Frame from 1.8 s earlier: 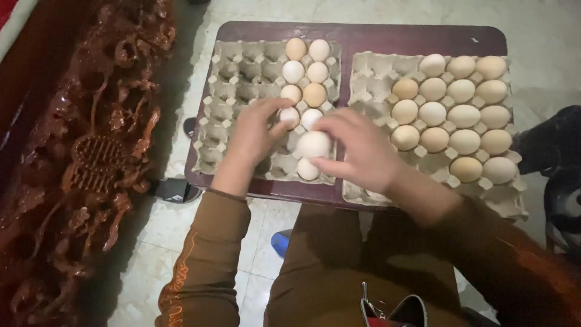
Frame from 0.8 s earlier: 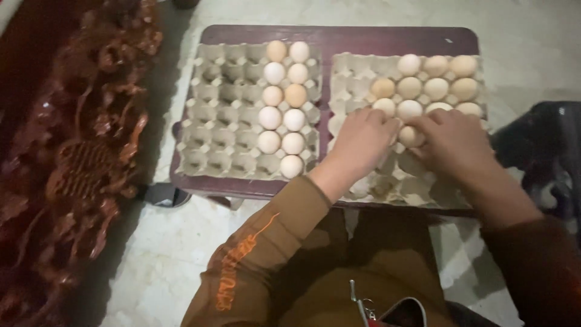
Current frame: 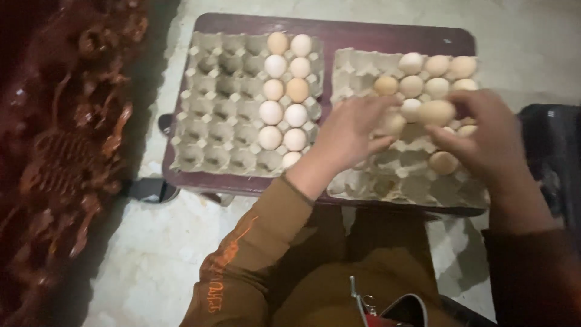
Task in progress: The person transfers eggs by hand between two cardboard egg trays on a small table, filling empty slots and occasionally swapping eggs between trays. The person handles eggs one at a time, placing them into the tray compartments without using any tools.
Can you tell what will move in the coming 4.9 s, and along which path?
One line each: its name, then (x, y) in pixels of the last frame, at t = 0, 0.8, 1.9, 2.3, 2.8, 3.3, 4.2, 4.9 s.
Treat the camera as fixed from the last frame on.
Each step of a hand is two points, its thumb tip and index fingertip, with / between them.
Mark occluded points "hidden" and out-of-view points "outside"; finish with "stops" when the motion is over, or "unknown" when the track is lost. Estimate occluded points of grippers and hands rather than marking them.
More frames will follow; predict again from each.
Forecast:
beige egg: (390, 124) (230, 153) (262, 146) stops
tan egg: (437, 113) (280, 172) stops
brown egg: (443, 163) (443, 163) (453, 166) (403, 165) (261, 125) stops
cream egg: (446, 139) (446, 139) (446, 139) (446, 139) (446, 139) (446, 139) (434, 111) (326, 78)
pinkish white egg: (478, 162) (478, 162) (478, 162) (478, 162) (476, 173) (486, 170) (539, 161) (527, 160)
beige egg: (468, 133) (468, 133) (468, 133) (468, 133) (468, 133) (468, 133) (468, 133) (470, 153)
left hand: (391, 142)/(397, 98) (244, 166)/(221, 140) (336, 165)/(340, 146) (394, 163)/(400, 140) (269, 135)/(261, 115) (395, 148)/(406, 125) (423, 102)/(432, 89) (387, 124)/(387, 121)
right hand: (431, 134)/(448, 103) (319, 172)/(318, 140) (455, 181)/(455, 157) (390, 192)/(404, 147) (467, 181)/(480, 167) (471, 178)/(476, 161) (549, 166)/(537, 146) (468, 161)/(472, 148)

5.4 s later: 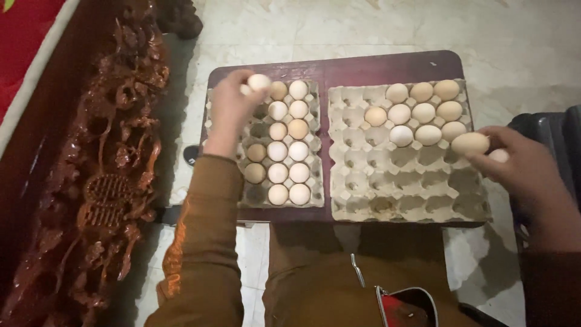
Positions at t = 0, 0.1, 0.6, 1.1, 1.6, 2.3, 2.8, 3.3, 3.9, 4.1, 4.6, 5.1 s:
cream egg: (246, 89) (239, 92) (249, 98) (260, 105) stops
pinkish white egg: (497, 156) (489, 158) (423, 170) (324, 128) (340, 126) (245, 92) (239, 90) stops
beige egg: (470, 144) (462, 139) (404, 143) (305, 121) (285, 124) (258, 127) stops
white egg: (401, 135) (401, 135) (401, 135) (401, 135) (401, 135) (404, 127) (393, 123) (245, 109) (239, 109) stops
ivory egg: (428, 134) (428, 134) (428, 134) (428, 134) (428, 134) hidden hidden (432, 128) (424, 123) (360, 149) (243, 124) (245, 123)
pale cream egg: (454, 132) (454, 132) (454, 132) (454, 132) (454, 132) (454, 132) (454, 132) (454, 132) (454, 132) (454, 132) (457, 127) (440, 115)
left hand: (262, 94)/(250, 77) (255, 94)/(245, 85) (272, 97)/(270, 77) (298, 113)/(306, 103) (284, 120)/(276, 103) (250, 96)/(241, 80) (284, 103)/(279, 91) (253, 116)/(241, 96) (310, 117)/(309, 103) (350, 138)/(365, 129) (252, 129)/(244, 112) (251, 124)/(245, 109)
right hand: (475, 163)/(484, 136) (470, 157)/(467, 131) (413, 151)/(402, 140) (305, 138)/(308, 113) (351, 103)/(338, 106) (407, 148)/(396, 128) (392, 138)/(391, 109) (436, 141)/(435, 122) (422, 135)/(424, 111) (379, 154)/(371, 124) (456, 133)/(460, 124) (431, 98)/(434, 99)

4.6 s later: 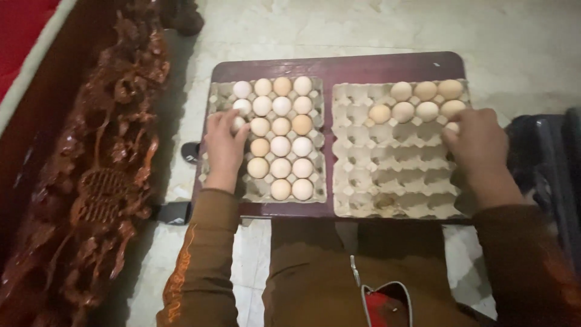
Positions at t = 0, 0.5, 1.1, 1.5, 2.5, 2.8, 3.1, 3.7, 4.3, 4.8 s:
ivory egg: (237, 124) (239, 124) (227, 130) stops
pale cream egg: (452, 130) (436, 117) (435, 145) (433, 167) (356, 146) (335, 148) (290, 154) (305, 128) (289, 135) (245, 167)
brown egg: (379, 114) (379, 114) (377, 115) (419, 144) (347, 129) (326, 132) (280, 142) (203, 104) (201, 121) (200, 101)
pale cream egg: (401, 91) (401, 91) (401, 91) (391, 95) (218, 89) (212, 89) (196, 91) stops
left hand: (247, 129)/(238, 112) (245, 125)/(239, 109) (362, 90)/(364, 72) (394, 103)/(397, 91) (224, 90)/(216, 77) (221, 87)/(211, 70) (278, 138)/(274, 119) (213, 111)/(198, 95) (205, 122)/(200, 115) (282, 189)/(277, 144)
right hand: (451, 136)/(455, 126) (427, 101)/(429, 101) (379, 125)/(380, 109) (431, 143)/(409, 127) (359, 114)/(342, 115) (335, 116)/(319, 117) (280, 134)/(275, 124) (312, 109)/(299, 114) (308, 127)/(294, 136) (276, 167)/(268, 143)

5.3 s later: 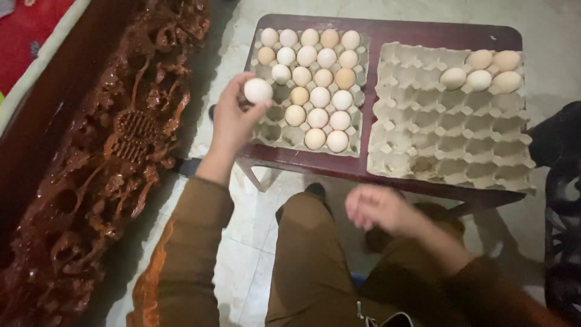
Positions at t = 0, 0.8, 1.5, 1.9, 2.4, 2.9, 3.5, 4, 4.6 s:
pale cream egg: (258, 91) (281, 87) stops
cream egg: (453, 78) (453, 78) (338, 88) (285, 92) (277, 105) stops
ivory egg: (478, 80) (478, 80) (514, 84) (532, 85) (300, 107) stops
peach egg: (479, 59) (479, 59) (479, 59) (479, 59) (479, 59) (479, 59) (536, 31) (378, 67) (264, 133)
beige egg: (507, 82) (507, 82) (507, 82) (507, 82) (507, 82) (564, 89) outside outside (561, 66)
tan egg: (507, 60) (507, 60) (507, 60) (507, 60) (507, 60) (507, 60) (507, 60) outside (575, 108)
left hand: (271, 105)/(255, 77) (353, 97)/(355, 70) (458, 94)/(471, 74) (293, 103)/(278, 80) (275, 110)/(265, 97) (488, 94)/(504, 63) (504, 30)/(510, 20) (372, 73)/(370, 47) (278, 136)/(271, 118)
right hand: (358, 205)/(349, 205) (352, 217)/(348, 218) (469, 107)/(464, 86) (531, 99)/(543, 91) (300, 117)/(305, 100) (545, 88)/(554, 72) outside (547, 98)/(555, 70) (561, 78)/(560, 54)

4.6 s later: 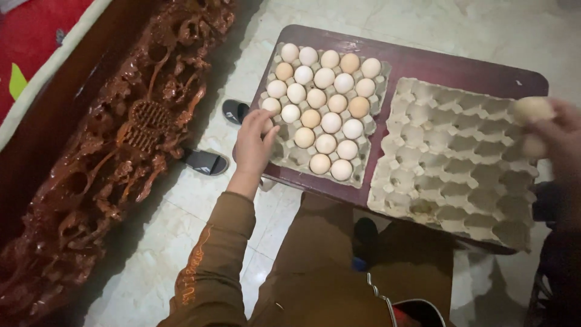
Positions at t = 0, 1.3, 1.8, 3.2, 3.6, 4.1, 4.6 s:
pale pink egg: (341, 170) (341, 170) (341, 170) (341, 170) (341, 170) (341, 170) (354, 169)
tan egg: (320, 163) (320, 163) (320, 163) (332, 160) (331, 163) (338, 166) (410, 182)
peach egg: (264, 125) (278, 133) stops
beige egg: (533, 111) (256, 142) (393, 169) (430, 169) stops
tan egg: (535, 145) hidden hidden (443, 186) (447, 193) stops
left hand: (277, 131)/(273, 114) (257, 136)/(254, 124) (353, 192)/(351, 154) (329, 170)/(334, 149) (327, 174)/(340, 154) (338, 175)/(334, 150) (366, 178)/(350, 156)
right hand: (532, 122)/(534, 101) (295, 163)/(295, 149) (379, 170)/(389, 142) (421, 183)/(442, 166) (429, 184)/(439, 168) (371, 188)/(363, 174) (396, 182)/(409, 167)

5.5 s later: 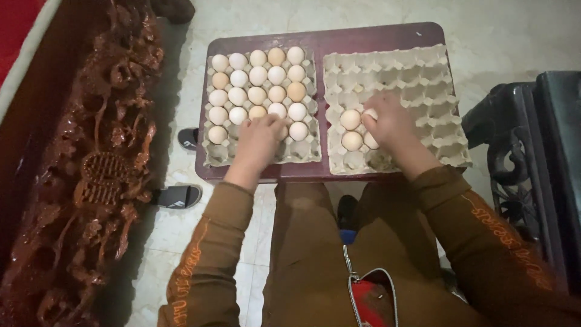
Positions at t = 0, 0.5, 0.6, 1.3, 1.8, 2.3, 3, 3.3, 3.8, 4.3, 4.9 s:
cream egg: (281, 133) (278, 133) (278, 130) (367, 100) stops
pinkish cream egg: (298, 131) (298, 131) (298, 131) (298, 131) (298, 131) (300, 134) (347, 87) (352, 83) (346, 87) stops
white egg: (297, 112) (297, 112) (297, 112) (297, 112) (297, 112) (297, 112) (305, 115) (303, 111) (347, 105) stops
brown egg: (296, 92) (296, 92) (296, 92) (296, 92) (296, 92) (296, 92) (296, 92) (296, 92) (300, 99) (301, 98) (378, 59)
beige egg: hidden hidden hidden (258, 133) (311, 106) (365, 79) hidden hidden hidden hidden (366, 85)
left hand: (279, 140)/(288, 124) (279, 145)/(280, 124) (282, 143)/(278, 117) (272, 136)/(256, 127) (307, 133)/(297, 109) (298, 149)/(306, 129) (307, 127)/(313, 119) (305, 123)/(309, 101) (303, 104)/(304, 92) (301, 107)/(301, 87) (276, 124)/(281, 107)
right hand: (362, 116)/(366, 107) (319, 134)/(316, 125) (318, 127)/(314, 121) (362, 102)/(363, 90) (355, 98)/(350, 86) (359, 84)/(361, 69) (345, 96)/(341, 76) (344, 89)/(344, 73) (341, 111)/(343, 95) (341, 102)/(344, 88) (375, 69)/(374, 54)

